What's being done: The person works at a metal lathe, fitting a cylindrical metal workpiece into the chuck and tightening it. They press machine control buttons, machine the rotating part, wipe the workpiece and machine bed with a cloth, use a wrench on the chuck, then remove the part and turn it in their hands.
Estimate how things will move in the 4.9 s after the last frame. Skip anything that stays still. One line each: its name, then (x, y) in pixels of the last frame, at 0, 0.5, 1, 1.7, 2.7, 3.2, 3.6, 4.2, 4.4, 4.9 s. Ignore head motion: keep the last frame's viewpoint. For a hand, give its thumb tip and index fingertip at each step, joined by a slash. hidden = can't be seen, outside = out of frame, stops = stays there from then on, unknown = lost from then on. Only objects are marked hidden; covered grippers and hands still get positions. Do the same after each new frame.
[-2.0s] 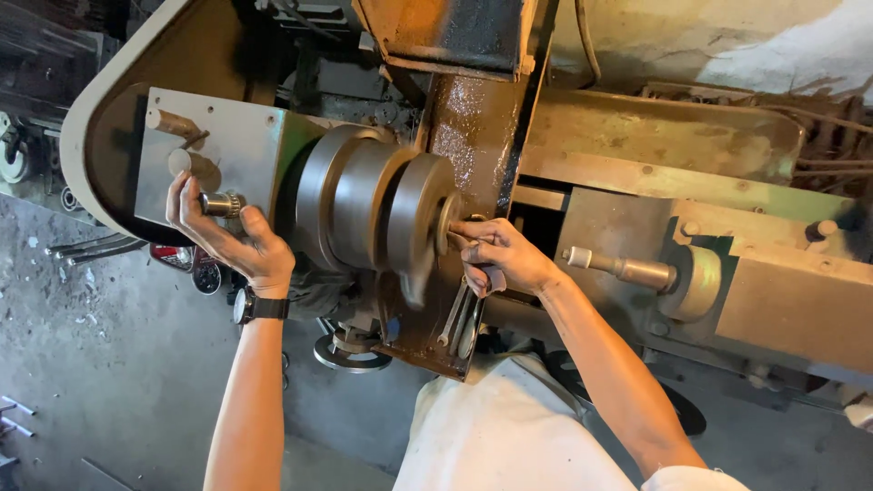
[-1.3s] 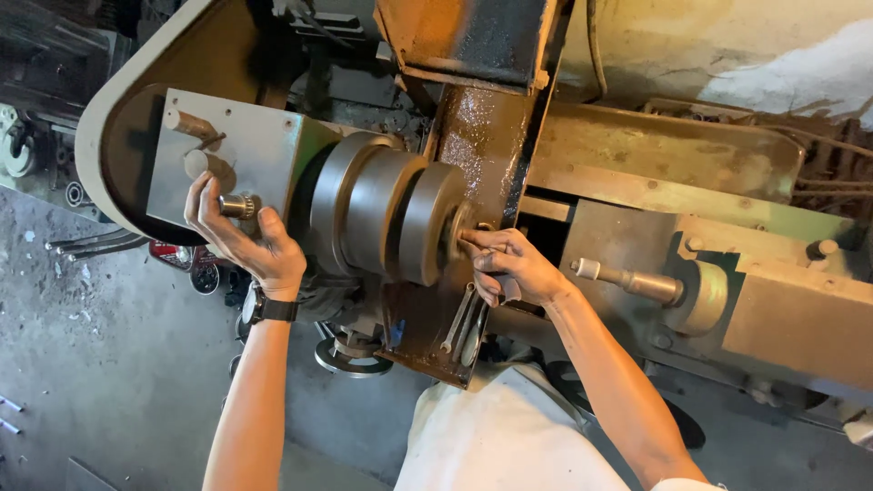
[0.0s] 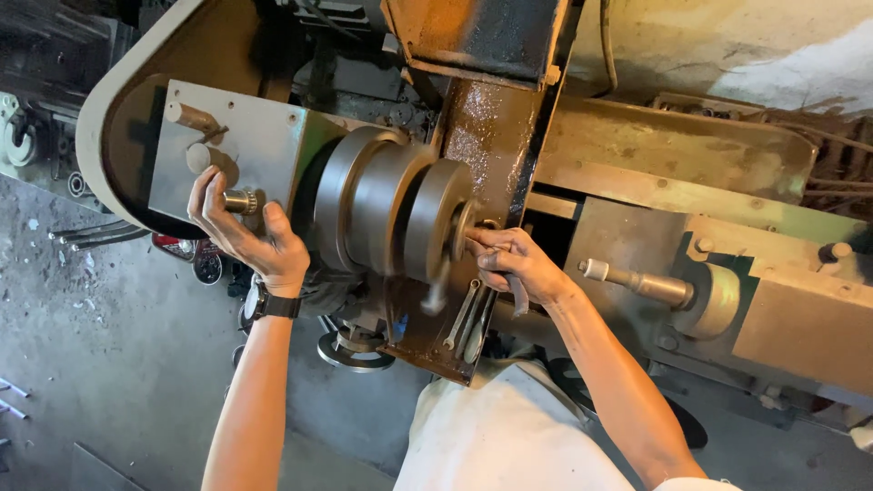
right hand: (483, 261)/(463, 245) (488, 261)/(466, 244) (486, 259)/(461, 236) (486, 263)/(468, 253) (483, 268)/(464, 253) (479, 267)/(469, 261) (478, 267)/(494, 271) (478, 266)/(455, 249) (479, 267)/(460, 251) (477, 266)/(466, 258)

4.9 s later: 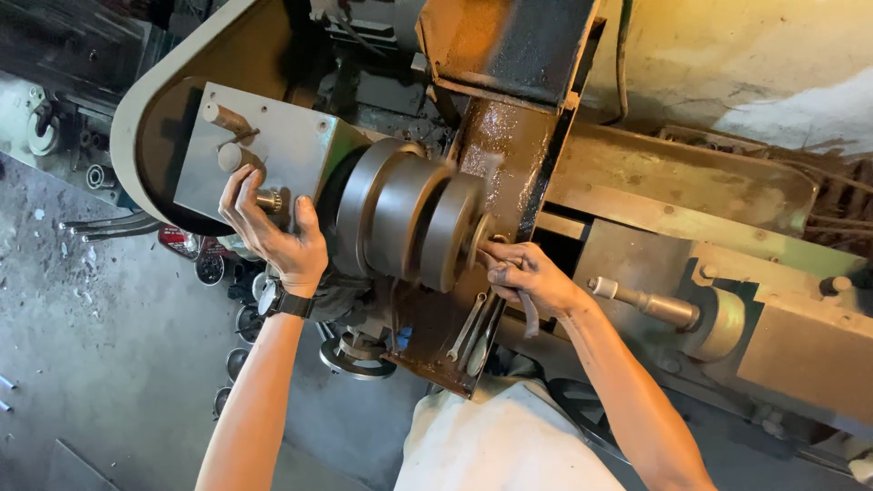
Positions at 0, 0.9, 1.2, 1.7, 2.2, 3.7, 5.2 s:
right hand: (492, 273)/(482, 265) (493, 273)/(483, 265) (494, 275)/(472, 252) (541, 301)/(528, 281) (533, 285)/(514, 277) (504, 281)/(474, 247) (503, 277)/(485, 270)

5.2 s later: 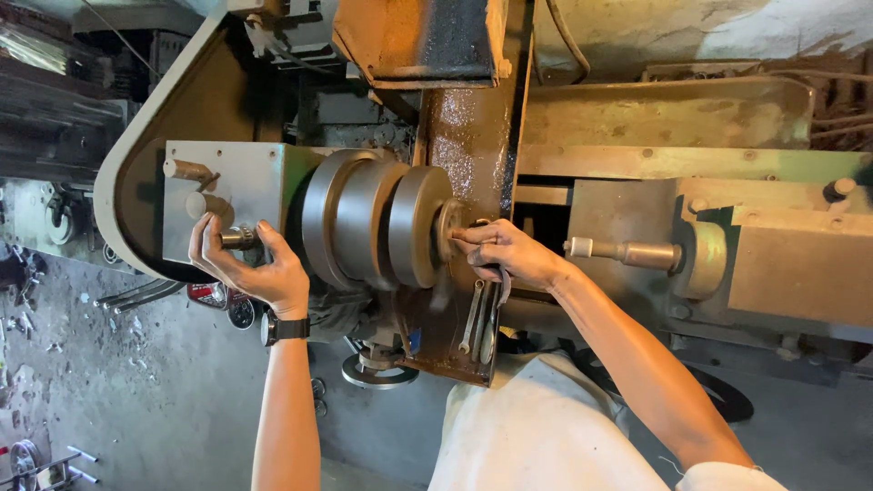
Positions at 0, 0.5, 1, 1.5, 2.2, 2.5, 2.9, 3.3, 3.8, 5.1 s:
strip of emery cloth: (503, 280) (502, 284) (617, 346) outside (642, 371) (546, 367) (443, 391) hidden hidden hidden
grey-brown rag: (338, 311) (338, 311) (338, 311) (338, 311) (338, 311) (338, 311) (208, 350) outside outside (497, 229)
round steel lathe chuck: (378, 222) (378, 222) (378, 222) (378, 222) (378, 222) (378, 222) (378, 222) (378, 222) (378, 222) (372, 195)
left hand: (258, 221)/(216, 218) (257, 223)/(217, 222) (303, 312)/(269, 300) (611, 436)/(628, 396) (469, 374)/(463, 344) (322, 317)/(273, 315) (193, 375)/(184, 366) outside outside (350, 79)/(330, 62)
right hand: (472, 258)/(453, 255) (472, 259)/(461, 262) (628, 333)/(626, 319) outside (847, 335)/(842, 333) (535, 370)/(530, 359) (431, 405)/(423, 389) (358, 449)/(353, 435) (326, 456)/(307, 452) (470, 241)/(467, 167)

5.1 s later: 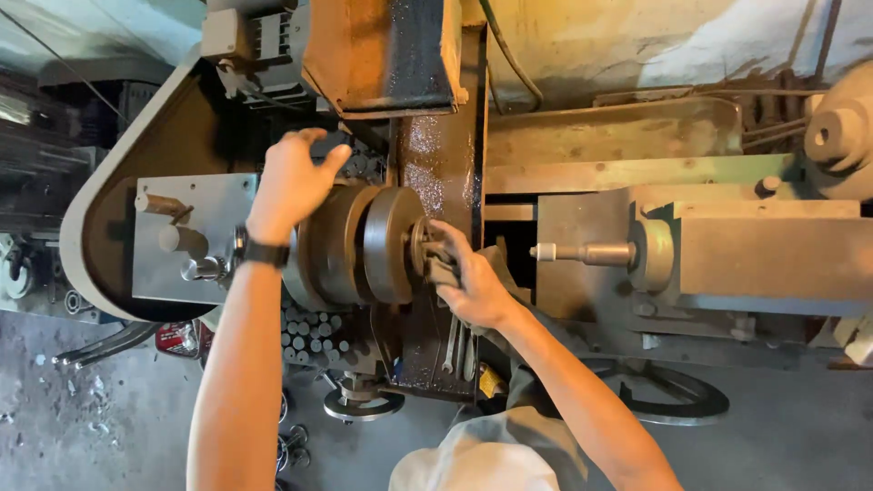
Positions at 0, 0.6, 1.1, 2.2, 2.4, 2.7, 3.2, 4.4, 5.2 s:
splined metal cylinder: (203, 269) (203, 269) (203, 269) (203, 269) (203, 269) (203, 269) (203, 269) (203, 269) (321, 370)
grey-brown rag: (471, 273) (468, 290) (468, 306) (578, 412) (506, 273) (462, 239) (467, 248) (254, 392) (251, 351)
left hand: (335, 146)/(317, 131) (388, 363)/(381, 347) (416, 395)/(418, 380) (478, 368)/(471, 340) (356, 170)/(337, 153) (355, 169)/(325, 178) (385, 347)/(372, 331) (285, 390)/(262, 379) (304, 401)/(269, 380)
right hand: (447, 285)/(441, 218) (447, 273)/(443, 241) (477, 287)/(463, 250) (624, 450)/(609, 375) (493, 298)/(507, 253) (465, 272)/(468, 216) (459, 261)/(451, 223) (271, 484)/(272, 420) (298, 396)/(302, 373)

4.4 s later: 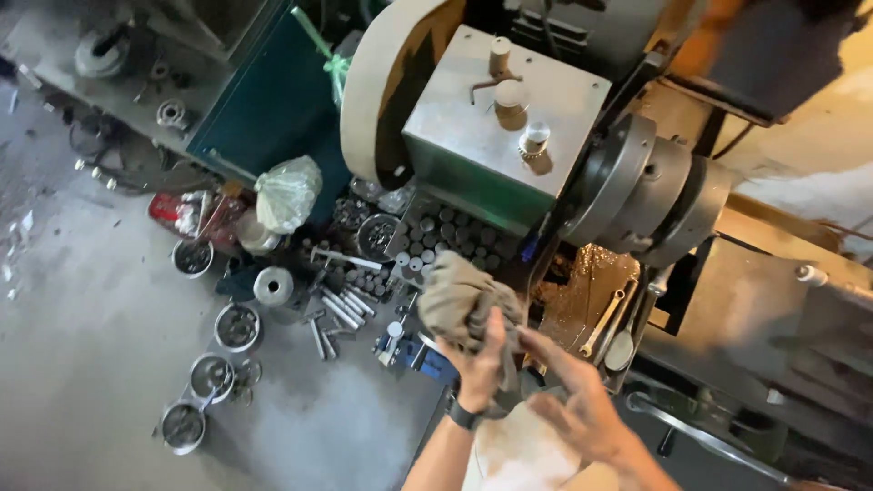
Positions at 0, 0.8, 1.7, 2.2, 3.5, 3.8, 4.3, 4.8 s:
splined metal cylinder: (535, 140) (605, 301) (700, 258) (705, 248) (702, 240) stops
grey-brown rag: (467, 303) (507, 253) stops
round steel lathe chuck: (648, 195) (648, 195) (662, 208) (661, 208) (651, 203) (655, 200) (674, 200) (655, 210)
left hand: (498, 314)/(471, 295) (588, 323)/(590, 287) (682, 170)/(679, 148) (670, 172)/(677, 150) (667, 173)/(670, 148) (663, 172)/(667, 145) (663, 170)/(669, 139) (655, 176)/(634, 139)
right hand: (527, 394)/(529, 332) (601, 313)/(599, 295) (706, 268)/(707, 254) (708, 260)/(715, 239) (731, 188)/(664, 192) (734, 186)/(664, 190) (732, 211)/(705, 205) (608, 381)/(653, 363)

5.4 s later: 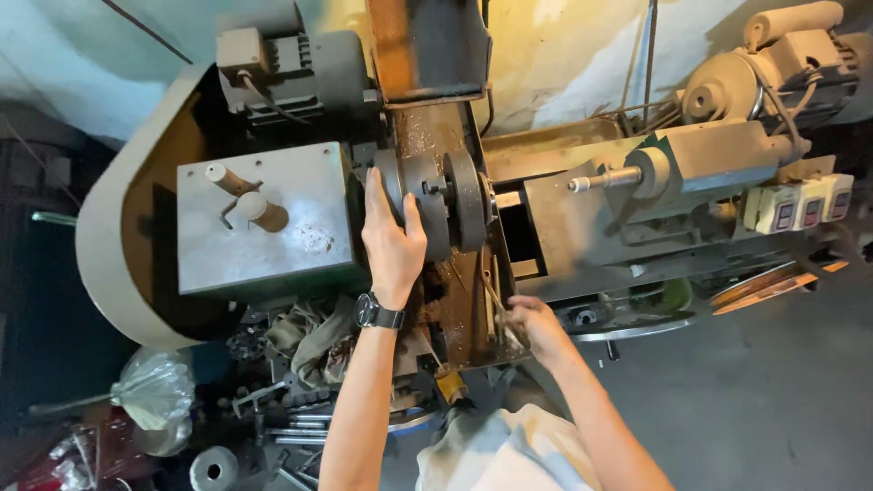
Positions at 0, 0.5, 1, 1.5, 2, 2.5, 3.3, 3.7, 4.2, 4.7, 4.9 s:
splined metal cylinder: (491, 205) (493, 198) hidden hidden hidden (378, 207) hidden hidden hidden (321, 240) (321, 240)
hooked steel rod: (499, 307) (488, 314) (465, 272) (472, 279) (514, 268) (479, 273) stops
left hand: (407, 197)/(373, 169) (490, 196)/(490, 167) (488, 188)/(489, 180) (513, 195)/(494, 185) (514, 199)/(498, 185) (394, 207)/(379, 191) (629, 308)/(633, 280) (637, 323)/(634, 298) (623, 340)/(618, 320) (598, 348)/(595, 331) (632, 330)/(637, 311)
right hand: (512, 310)/(505, 306) (516, 357)/(483, 351) (472, 296)/(461, 289) (496, 309)/(471, 304) (520, 324)/(516, 315) (517, 328)/(514, 311) (719, 254)/(763, 245) (730, 240)/(785, 222) (704, 247)/(712, 223) (770, 266)/(777, 256) (728, 307)/(721, 300)

